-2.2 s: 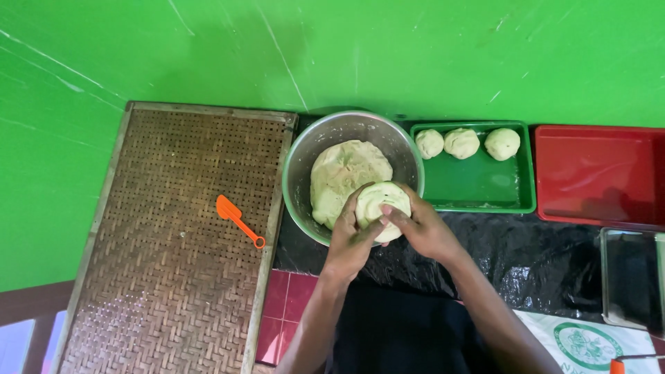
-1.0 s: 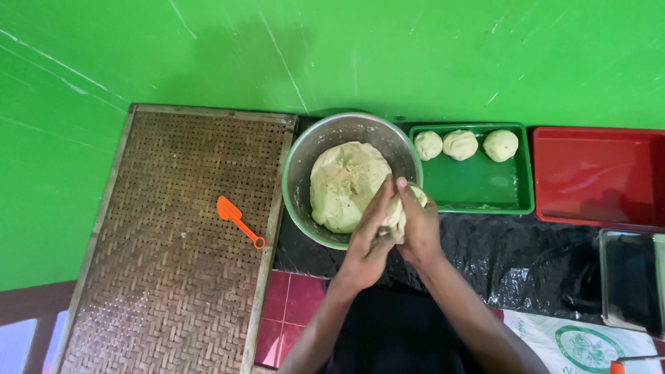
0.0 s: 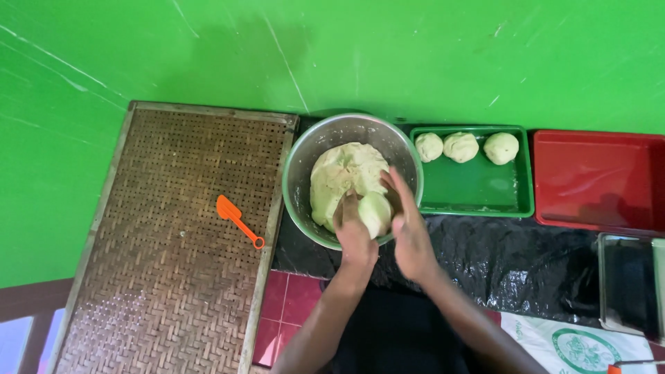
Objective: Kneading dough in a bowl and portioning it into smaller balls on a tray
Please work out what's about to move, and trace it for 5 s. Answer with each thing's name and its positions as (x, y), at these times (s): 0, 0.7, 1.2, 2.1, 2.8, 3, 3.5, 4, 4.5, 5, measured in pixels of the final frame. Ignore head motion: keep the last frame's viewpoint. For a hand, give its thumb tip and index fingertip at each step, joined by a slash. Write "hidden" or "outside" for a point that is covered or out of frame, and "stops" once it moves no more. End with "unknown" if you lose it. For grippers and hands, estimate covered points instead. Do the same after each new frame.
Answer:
smooth pale dough ball: (374, 214) (384, 227) (390, 231) (378, 232) (395, 231) (389, 231) (393, 226) (384, 220) (396, 225) (392, 224)
left hand: (350, 192)/(363, 200) (367, 216)/(373, 184) (384, 221)/(408, 189) (360, 194)/(376, 181) (372, 187)/(408, 168) (369, 193)/(392, 170) (369, 189)/(398, 203) (362, 202)/(378, 175) (411, 249)/(413, 171) (403, 227)/(404, 196)
right hand: (404, 220)/(390, 167) (385, 209)/(372, 209) (407, 199)/(387, 204) (358, 248)/(365, 208) (403, 202)/(394, 208) (406, 208)/(385, 211) (442, 212)/(414, 172) (412, 193)/(381, 199) (386, 214)/(379, 209) (404, 204)/(397, 192)

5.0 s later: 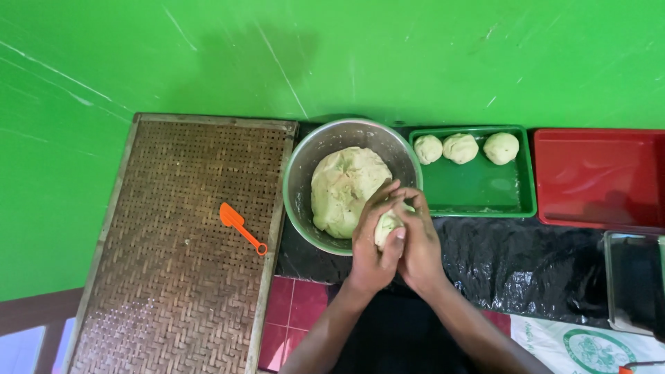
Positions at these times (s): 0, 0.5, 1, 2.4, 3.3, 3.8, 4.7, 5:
smooth pale dough ball: (391, 226) (393, 233) (395, 230) (393, 232) (366, 219) (379, 233) (380, 235) (388, 232)
left hand: (401, 229)/(401, 198) (392, 230)/(403, 204) (393, 235)/(386, 196) (388, 235)/(393, 204) (343, 197)/(359, 194) (354, 208)/(373, 190) (394, 261)/(382, 214) (371, 208)/(391, 190)
right hand: (402, 207)/(395, 194) (392, 218)/(390, 202) (395, 214)/(394, 198) (405, 212)/(392, 195) (420, 204)/(417, 171) (388, 240)/(385, 214) (380, 259)/(382, 216) (384, 255)/(389, 207)

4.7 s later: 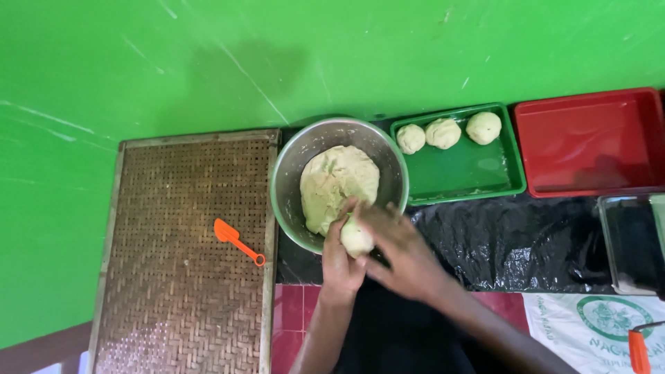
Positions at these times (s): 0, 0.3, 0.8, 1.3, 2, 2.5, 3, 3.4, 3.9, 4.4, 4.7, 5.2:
smooth pale dough ball: (357, 236) (366, 231) (397, 219) (429, 166) (418, 161) (413, 174) stops
large mass of dough: (338, 188) (338, 188) (338, 188) (338, 188) (338, 188) (338, 188) (341, 193) (344, 199) stops
left hand: (371, 262)/(357, 215) (346, 209)/(364, 188) (360, 202)/(385, 184) (392, 234)/(389, 210) (388, 239)/(383, 223) (364, 227)/(363, 218) (336, 213)/(298, 178) (341, 211)/(299, 175) (338, 211)/(304, 179) (331, 207)/(306, 177) (343, 207)/(304, 175) (344, 207)/(305, 175)
right hand: (359, 261)/(355, 218) (360, 258)/(360, 209) (396, 243)/(404, 202) (424, 182)/(438, 154) (415, 181)/(430, 152) (450, 175)/(454, 158) (342, 196)/(331, 163) (313, 200)/(310, 171) (322, 197)/(323, 182) (331, 232)/(330, 222) (299, 236)/(302, 250) unknown

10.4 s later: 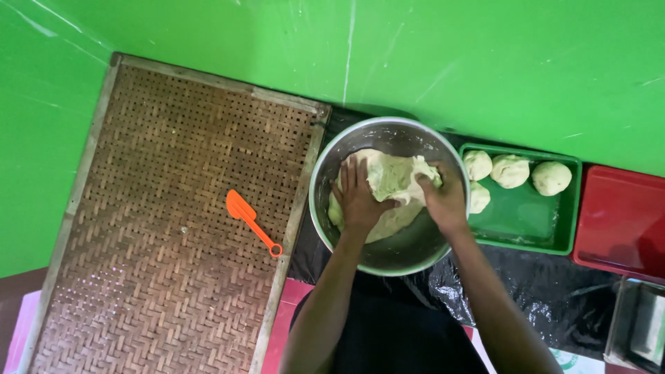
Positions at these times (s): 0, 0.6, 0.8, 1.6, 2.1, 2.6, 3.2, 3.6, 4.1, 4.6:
large mass of dough: (376, 193) (376, 195) (377, 195) (377, 194) (377, 193) (377, 193) (379, 190) (377, 189) (375, 193) (392, 202)
rough lump of dough: (426, 175) (437, 188) (427, 178) (422, 204) (418, 220) (408, 183) (384, 177) (396, 195) (432, 199) (416, 207)
left hand: (398, 206)/(366, 160) (397, 203)/(365, 161) (396, 201)/(365, 160) (389, 206)/(363, 161) (390, 206)/(362, 160) (393, 204)/(362, 158) (381, 195)/(366, 155) (377, 198)/(366, 155) (393, 200)/(363, 156) (409, 197)/(414, 160)
right hand: (416, 177)/(426, 165) (434, 177)/(442, 170) (411, 186)/(433, 158) (394, 197)/(400, 188) (397, 219)/(410, 207) (397, 188)/(403, 170) (377, 185)/(376, 175) (389, 202)/(385, 192) (447, 180)/(440, 168) (430, 190)/(434, 165)

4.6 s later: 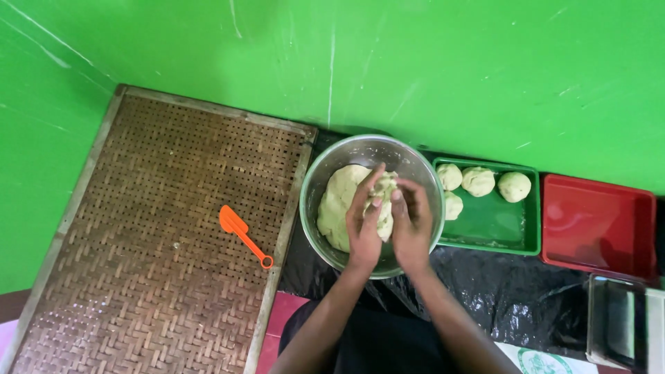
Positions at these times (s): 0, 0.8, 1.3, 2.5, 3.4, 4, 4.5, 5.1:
rough lump of dough: (383, 207) (407, 219) (409, 217) (412, 216) (393, 209) (414, 213) (421, 213) (387, 227)
left hand: (375, 196)/(379, 167) (404, 204)/(416, 165) (398, 209)/(421, 204) (411, 220)/(423, 194) (380, 206)/(384, 179) (411, 221)/(408, 192) (423, 226)/(430, 176) (358, 184)/(375, 208)
right hand: (395, 192)/(399, 172) (426, 175)/(412, 194) (451, 182)/(425, 164) (434, 192)/(410, 194) (433, 199)/(401, 170) (417, 191)/(414, 191) (459, 178)/(409, 171) (436, 229)/(403, 178)

